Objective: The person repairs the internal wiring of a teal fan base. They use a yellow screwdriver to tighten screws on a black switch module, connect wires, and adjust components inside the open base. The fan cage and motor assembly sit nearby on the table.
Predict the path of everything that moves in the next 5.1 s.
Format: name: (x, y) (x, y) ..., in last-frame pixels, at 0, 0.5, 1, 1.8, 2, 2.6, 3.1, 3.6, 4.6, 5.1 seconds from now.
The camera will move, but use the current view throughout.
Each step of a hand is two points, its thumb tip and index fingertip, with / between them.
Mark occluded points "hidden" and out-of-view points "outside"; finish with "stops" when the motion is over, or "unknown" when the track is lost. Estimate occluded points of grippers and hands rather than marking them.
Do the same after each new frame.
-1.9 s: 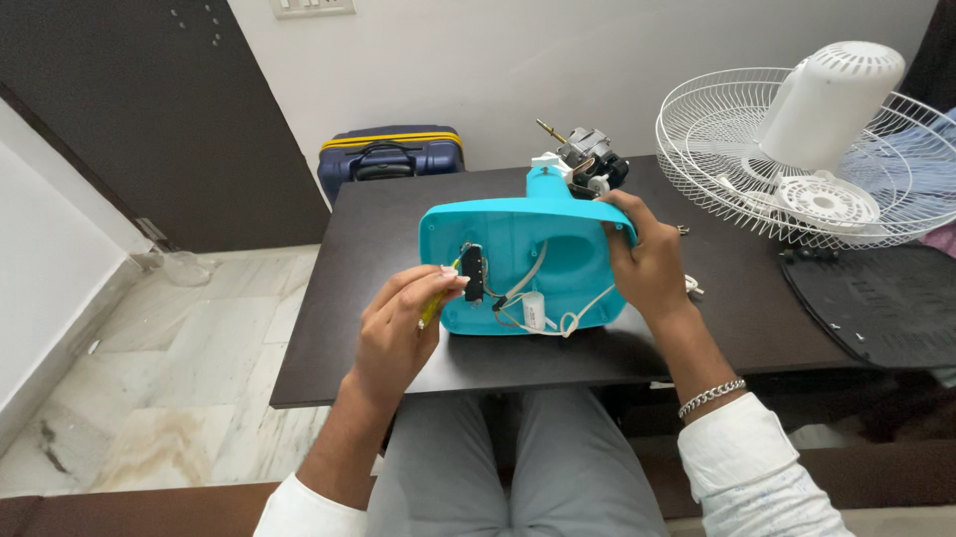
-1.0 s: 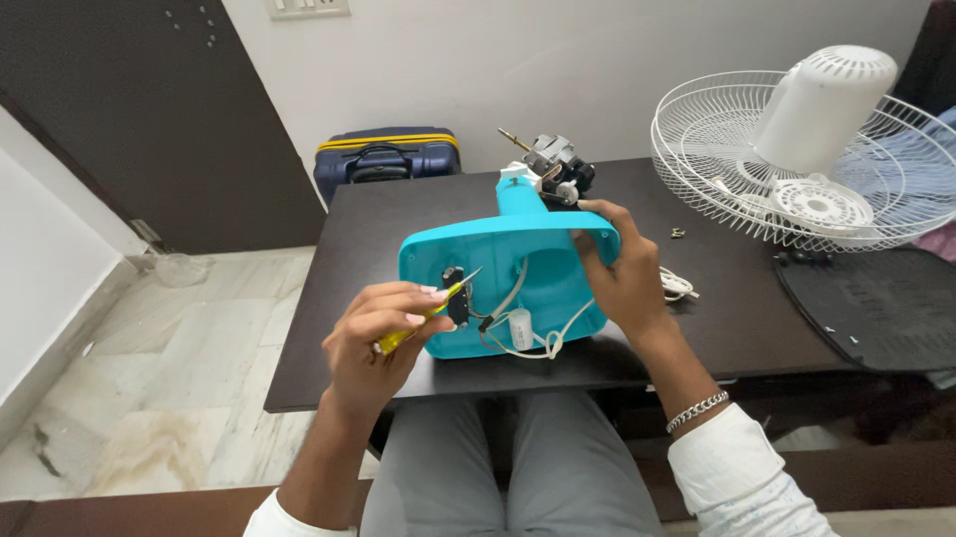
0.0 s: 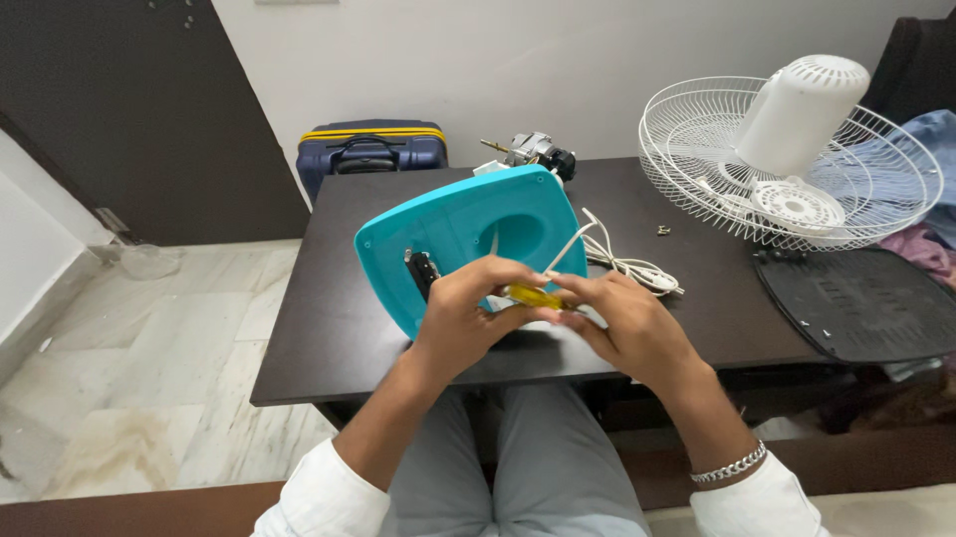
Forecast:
teal fan base with motor: (469, 254) (469, 254) (469, 254) (469, 254) (469, 254) (469, 254) (469, 254) (469, 254) (478, 260) (492, 265)
yellow screwdriver: (541, 300) (700, 253) (705, 296) stops
small silver screw: (826, 333) (826, 333) (826, 333) (832, 326) (834, 325) (832, 331) (742, 323) (563, 306) (448, 331) (421, 375)
left hand: (547, 316)/(535, 276) (597, 270)/(588, 245) (685, 294)/(683, 275) (691, 331)/(684, 323) (689, 329)/(683, 322) (667, 329)/(663, 320) (652, 345)/(652, 334) (533, 361)/(532, 345) (405, 307)/(383, 267) (433, 325)/(389, 252)
right hand: (554, 326)/(549, 277) (703, 271)/(711, 249) (704, 302)/(717, 288) (826, 326)/(836, 315) (826, 327)/(834, 316) (836, 335)/(840, 318) (812, 284)/(824, 269) (583, 310)/(573, 291) (475, 328)/(478, 314) (449, 368)/(448, 353)

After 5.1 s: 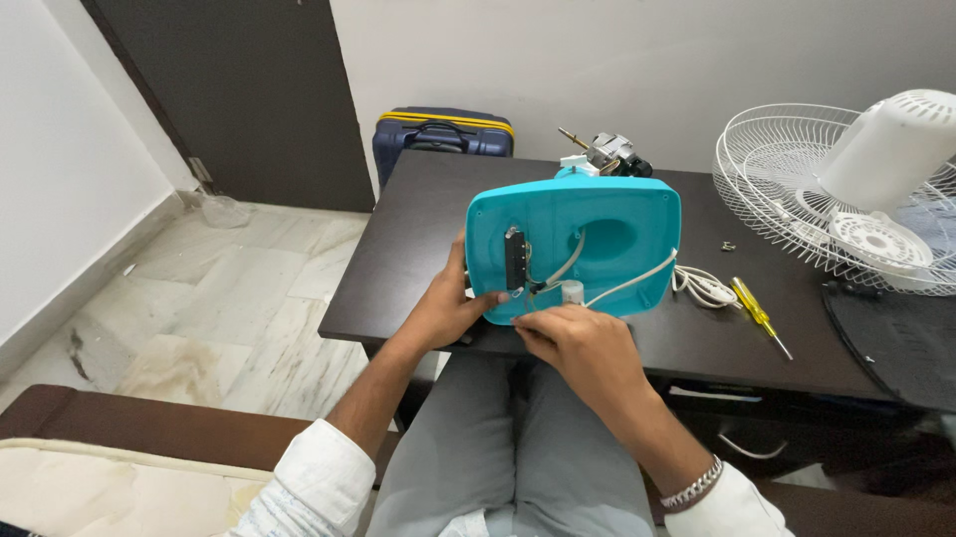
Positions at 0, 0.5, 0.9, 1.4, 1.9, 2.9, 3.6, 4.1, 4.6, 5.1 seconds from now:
small silver screw: (515, 322) (536, 306) (527, 303) (517, 298) stops
right hand: (522, 333)/(523, 319) (543, 318)/(544, 303) (508, 345)/(513, 331) (517, 307)/(522, 294) stops

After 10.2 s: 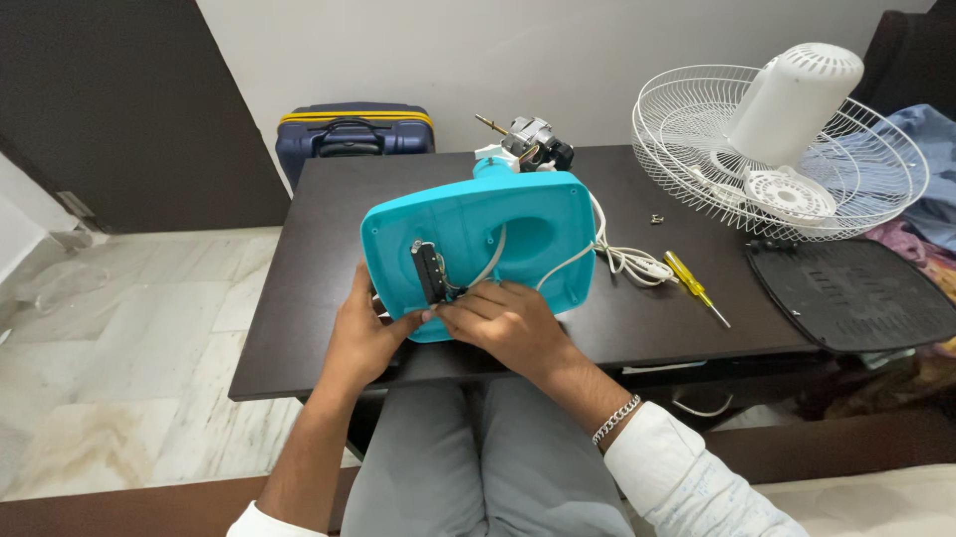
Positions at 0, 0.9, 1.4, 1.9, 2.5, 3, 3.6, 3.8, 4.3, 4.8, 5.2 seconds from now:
teal fan base with motor: (480, 254) (475, 233) (472, 235) (477, 244) (479, 255) (474, 254) (476, 258) (480, 256) (479, 240) (470, 237) (484, 247)
yellow screwdriver: (695, 286) (695, 286) (695, 286) (695, 286) (695, 286) (695, 293) (665, 293) (527, 372) (447, 425) (470, 362) (474, 367)
left hand: (430, 315)/(390, 256) (410, 296)/(368, 238) (405, 291)/(371, 243) (409, 296)/(371, 242) (418, 298)/(403, 260) (435, 314)/(404, 261) (428, 301)/(410, 254) (406, 291)/(389, 255) (398, 289)/(375, 253) (394, 285)/(378, 252) (403, 291)/(385, 255)
right hand: (446, 321)/(447, 310) (445, 305)/(447, 296) (437, 302)/(443, 297) (434, 311)/(444, 304) (681, 265)/(726, 235) (683, 284)/(694, 268) (643, 280)/(651, 258) (537, 352)/(530, 323) (496, 376)/(479, 372) (510, 316)/(514, 315) (523, 311)/(533, 307)

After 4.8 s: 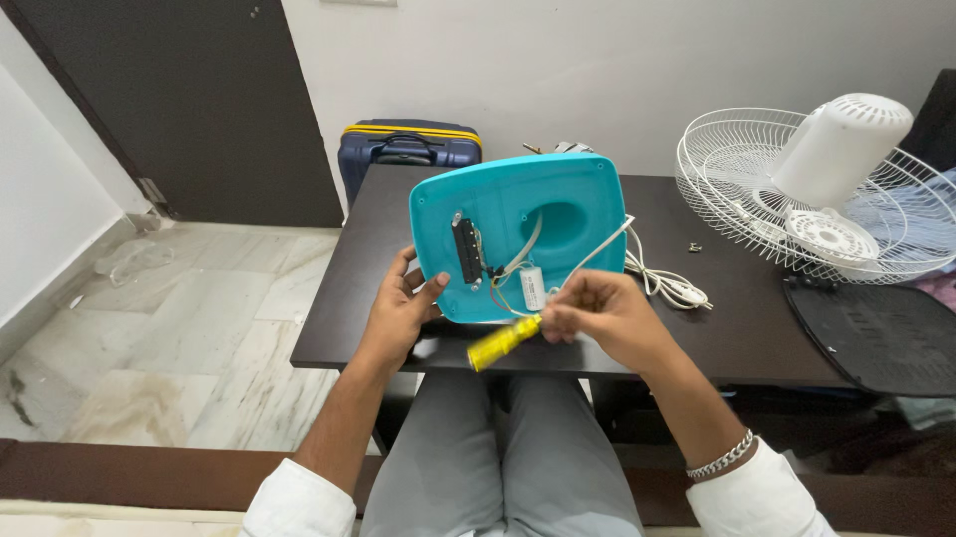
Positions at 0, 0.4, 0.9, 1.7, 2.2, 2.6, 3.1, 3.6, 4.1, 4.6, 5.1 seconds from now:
teal fan base with motor: (518, 239) (530, 249) (533, 252) (533, 251) (532, 252) (528, 254) (530, 256) stops
yellow screwdriver: (526, 328) (529, 330) (520, 288) (615, 251) (572, 336) (509, 341) (511, 342) (507, 339) (507, 348) (496, 353) (491, 354)
left hand: (447, 273)/(433, 245) (453, 280)/(438, 248) (455, 283)/(441, 251) (456, 280)/(440, 251) (458, 282)/(444, 253) (459, 284)/(450, 255) (471, 307)/(450, 259) (475, 307)/(444, 256) (485, 319)/(478, 294) stops
right hand: (550, 312)/(554, 312) (564, 308)/(573, 306) (557, 295)/(560, 297) (621, 300)/(600, 257) (529, 326)/(522, 321) (489, 328)/(501, 322) (496, 339)/(513, 333) (492, 338)/(512, 334) (480, 343)/(497, 334) (488, 347)/(498, 341) (486, 342)/(505, 341)

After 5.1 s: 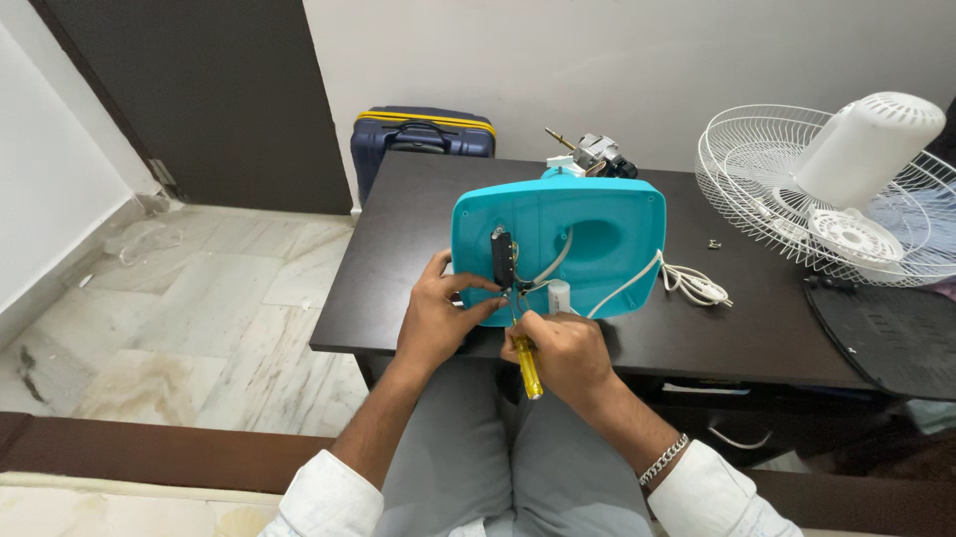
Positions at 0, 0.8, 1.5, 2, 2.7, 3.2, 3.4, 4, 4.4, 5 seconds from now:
teal fan base with motor: (557, 251) (558, 251) (556, 251) (558, 242) (544, 218) (543, 225) (541, 220) (545, 226) (549, 233) (536, 217)
yellow screwdriver: (524, 351) (515, 347) (501, 335) (501, 334) (494, 296) (494, 310) (495, 295) (496, 306) (501, 310) (488, 306)
left hand: (502, 307)/(495, 285) (501, 307)/(503, 294) (500, 304)/(503, 288) (467, 270)/(431, 232) (453, 259)/(464, 242) (452, 259)/(463, 241) (451, 259)/(463, 242) (454, 262)/(462, 241) (456, 264)/(463, 241) (448, 256)/(457, 238)
right hand: (504, 336)/(524, 335) (498, 326)/(517, 324) (501, 365)/(466, 371) (498, 358)/(477, 357) (486, 338)/(464, 323) (488, 325)/(470, 314) (496, 330)/(476, 316) (494, 331)/(471, 322) (490, 320)/(472, 312) (479, 350)/(458, 341)

